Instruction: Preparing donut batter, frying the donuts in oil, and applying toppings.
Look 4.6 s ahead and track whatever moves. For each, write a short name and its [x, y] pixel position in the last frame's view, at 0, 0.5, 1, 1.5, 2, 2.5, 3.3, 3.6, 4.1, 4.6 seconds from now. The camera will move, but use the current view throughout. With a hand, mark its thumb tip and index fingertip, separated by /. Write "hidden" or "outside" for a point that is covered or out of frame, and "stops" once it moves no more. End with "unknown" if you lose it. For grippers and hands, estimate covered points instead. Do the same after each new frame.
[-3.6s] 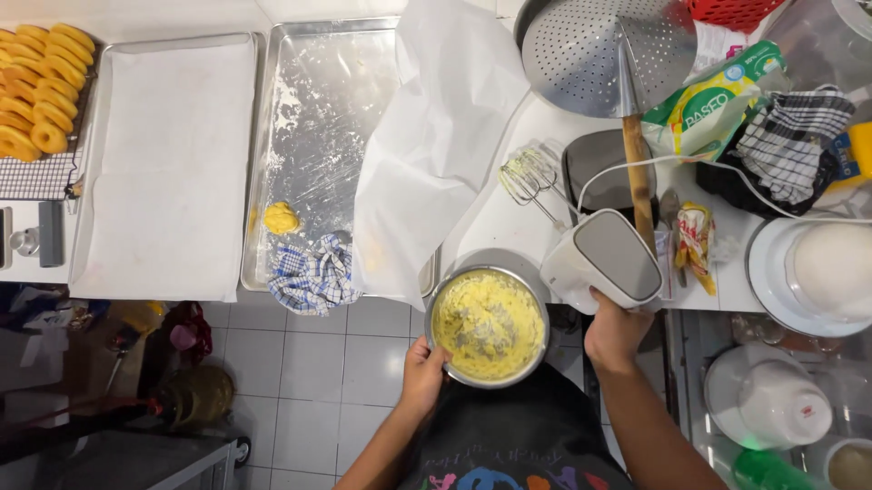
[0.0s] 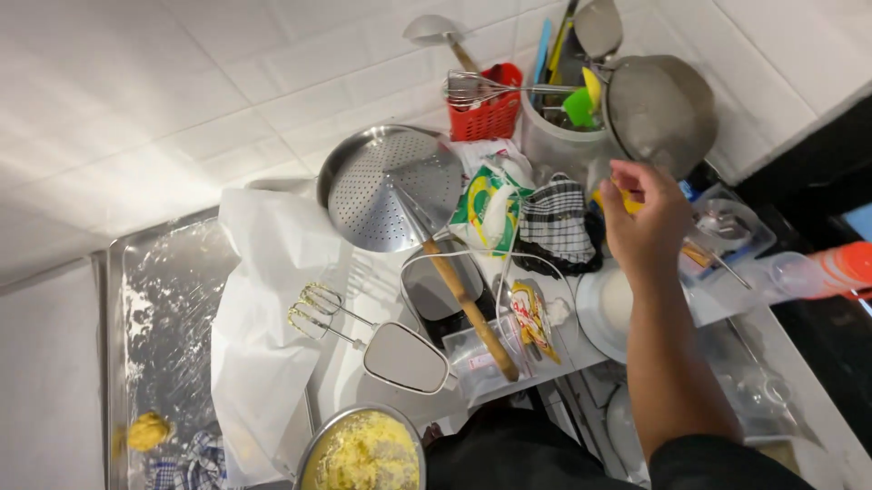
small steel mixing bowl of yellow mixture: hidden [349, 468] outside outside outside outside outside outside outside outside
green spatula: [579, 108] [584, 109] [517, 308] outside outside outside outside outside outside outside
right hand: [601, 187]/[610, 168] [582, 100]/[585, 93] [487, 264]/[464, 272] outside outside outside outside outside outside outside

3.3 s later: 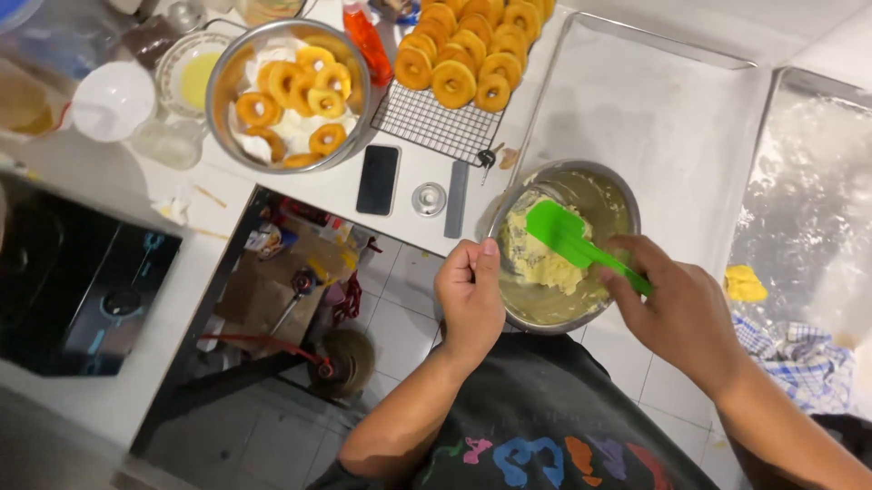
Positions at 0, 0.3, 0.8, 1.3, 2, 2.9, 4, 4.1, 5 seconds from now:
small steel mixing bowl of yellow mixture: [564, 246] [586, 241] [616, 239] [640, 246] [842, 244] hidden hidden hidden hidden
green spatula: [579, 245] [605, 262] [647, 321] [720, 330] outside hidden hidden hidden hidden
left hand: [488, 245]/[479, 285] [511, 227]/[499, 263] [552, 212]/[541, 246] [569, 213]/[559, 249] [786, 235]/[785, 260] [406, 438]/[408, 443] [210, 237]/[208, 231] stops
right hand: [607, 278]/[610, 250] [625, 308]/[629, 283] [658, 372]/[658, 351] [728, 386]/[735, 362] outside [422, 337]/[411, 316] [216, 210]/[197, 199] [210, 204]/[189, 192] [318, 138]/[318, 140]

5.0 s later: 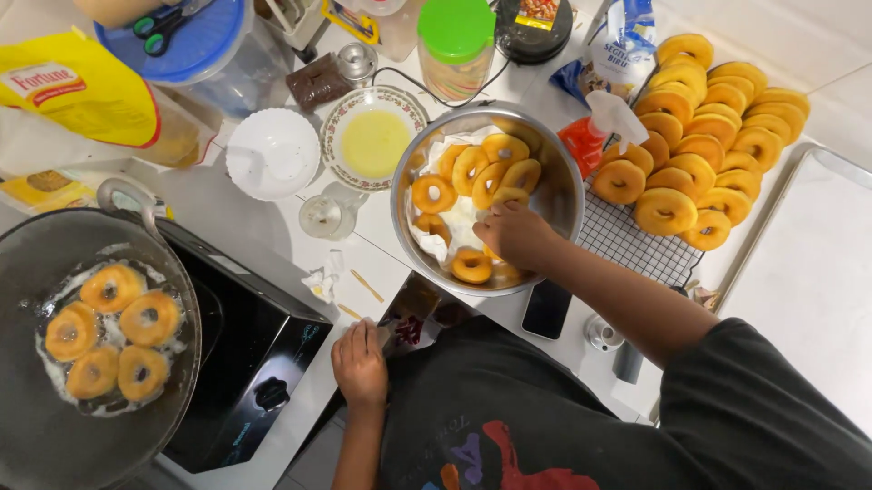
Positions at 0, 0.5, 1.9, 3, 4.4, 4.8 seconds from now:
golden ring donut: [496, 245] [520, 230] [487, 238] stops
bunch of fried donuts: [490, 176] [490, 176] [479, 161] [604, 210] stops
small bunch of pale fried donuts: [515, 169] [515, 169] [515, 169] [515, 169] [517, 178] [615, 223]
right hand: [492, 235]/[489, 235] [517, 241]/[515, 213] [490, 186]/[466, 135] [593, 228]/[615, 192] [506, 205]/[490, 177] [609, 238]/[612, 178]

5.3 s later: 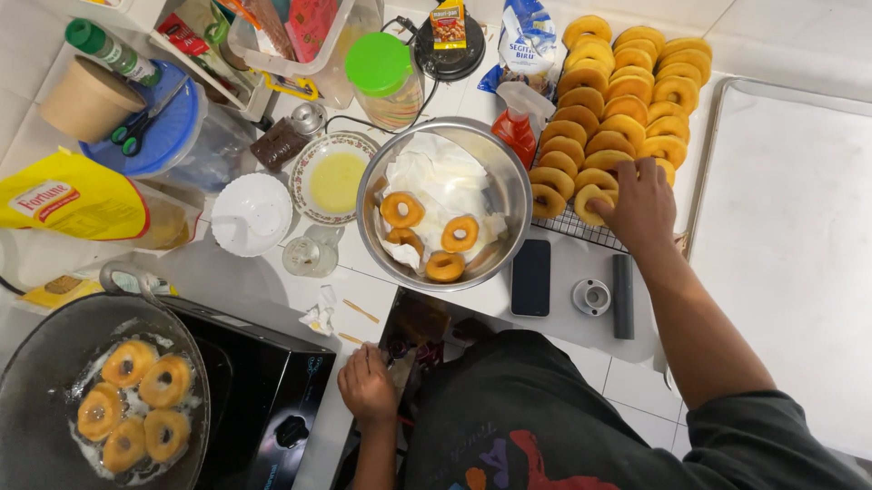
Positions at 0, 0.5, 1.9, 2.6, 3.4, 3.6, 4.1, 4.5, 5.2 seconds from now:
wooden skewer: [352, 339] [352, 339] outside hidden hidden hidden hidden hidden hidden
wooden skewer: [361, 310] [361, 310] [338, 303] [274, 331] [188, 370] [174, 368] [197, 255] [450, 167] [284, 303]
small bunch of pale fried donuts: [597, 195] [583, 203] hidden hidden hidden hidden hidden [565, 233] [565, 233]
golden ring donut: [165, 381] [165, 381] [165, 381] [168, 377] [213, 386] [199, 386] [195, 288] [427, 173] [413, 180]
left hand: [372, 348]/[370, 345] [373, 350]/[371, 345] outside [317, 463]/[306, 459] [301, 428]/[301, 444] [311, 467]/[304, 470] outside [272, 489]/[268, 486] outside
right hand: [594, 203]/[619, 173] [581, 207]/[599, 176] [374, 281]/[358, 285] [146, 359]/[158, 350] [178, 367]/[185, 363] [168, 361]/[174, 359] [200, 241]/[200, 245] [460, 160]/[458, 163] [426, 172]/[431, 173]

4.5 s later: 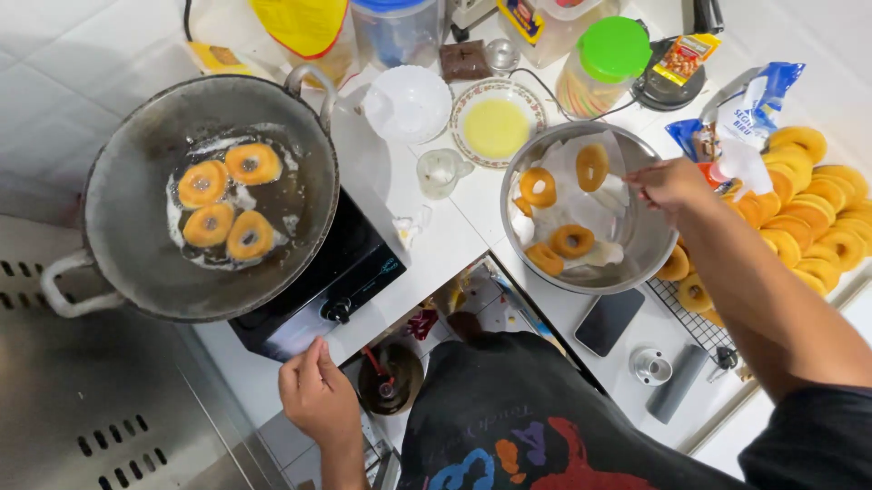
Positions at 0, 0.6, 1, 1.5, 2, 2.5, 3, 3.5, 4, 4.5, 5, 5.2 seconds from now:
wooden skewer: hidden hidden [271, 421] [278, 453] [276, 457] [278, 446] [332, 349] [356, 325] [327, 357] [326, 353] [292, 451] outside
wooden skewer: [616, 176] [425, 196] [258, 215] [288, 229] [283, 237] [298, 201] [582, 171] [591, 204] [582, 199] [586, 209] [248, 168] [259, 171]
golden ring donut: [591, 167] [566, 167] stops
golden ring donut: [249, 237] [249, 237] [249, 237] [287, 243] [286, 260] [291, 229] [549, 191] [570, 197] [571, 196] [569, 210] stops
left hand: [321, 344]/[318, 339] [296, 382]/[292, 376] [283, 436]/[275, 431] [288, 476]/[286, 471] [289, 481]/[283, 477] [288, 473]/[281, 470] [327, 373]/[324, 372] [347, 349]/[344, 347] [323, 379]/[318, 377] [320, 380]/[316, 376] [301, 477]/[298, 474] outside
right hand: [630, 175]/[624, 177] [607, 166]/[608, 170] [288, 192]/[291, 192] [283, 205]/[293, 204] [282, 217]/[289, 221] [312, 182]/[311, 190] [599, 160]/[593, 167] [617, 213]/[615, 210] [611, 197]/[607, 199] [613, 199]/[609, 207] [255, 146]/[269, 147] [254, 152]/[259, 154]

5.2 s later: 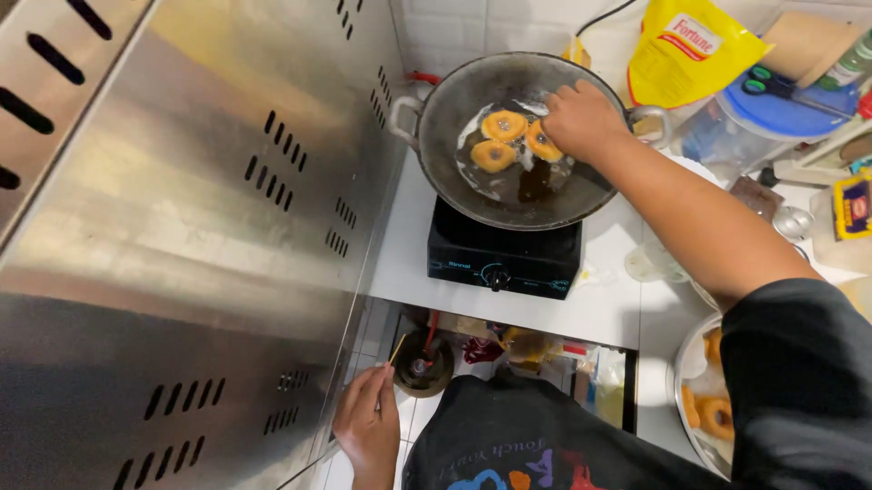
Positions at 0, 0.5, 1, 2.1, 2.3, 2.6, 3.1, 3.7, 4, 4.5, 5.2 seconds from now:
wooden skewer: [396, 350] [396, 334] [395, 342] [506, 294] [537, 299] [549, 308] [506, 302] [442, 304] [387, 346] [389, 338] [403, 332]
wooden skewer: [564, 142] [569, 161] [573, 179] [841, 320] [829, 393] [808, 431] [730, 327] [605, 160] [601, 162] [594, 165] [587, 169]
golden ring donut: [544, 140] [583, 168] [568, 198] [809, 298] [813, 370] [813, 406] [802, 392] stops
golden ring donut: [503, 125] [503, 125] [503, 125] [503, 125] [503, 125] [503, 125] [503, 125] [503, 125] [503, 125] [547, 145] [587, 191]
left hand: [391, 371]/[388, 368] [386, 358]/[388, 355] [387, 365]/[386, 359] [486, 306]/[487, 302] [516, 308]/[517, 304] [528, 315]/[530, 310] [489, 312]/[489, 307] [432, 323]/[433, 317] [382, 370]/[380, 368] [385, 363]/[381, 359] [395, 355]/[393, 349]
right hand: [560, 129]/[561, 132] [583, 147]/[587, 148] [581, 156]/[580, 170] [871, 340]/[850, 339] [855, 409]/[853, 410] [798, 437]/[805, 443] [774, 424]/[785, 421] [641, 175]/[640, 179] [521, 115]/[527, 119] [557, 124]/[559, 128] [598, 147]/[589, 164]

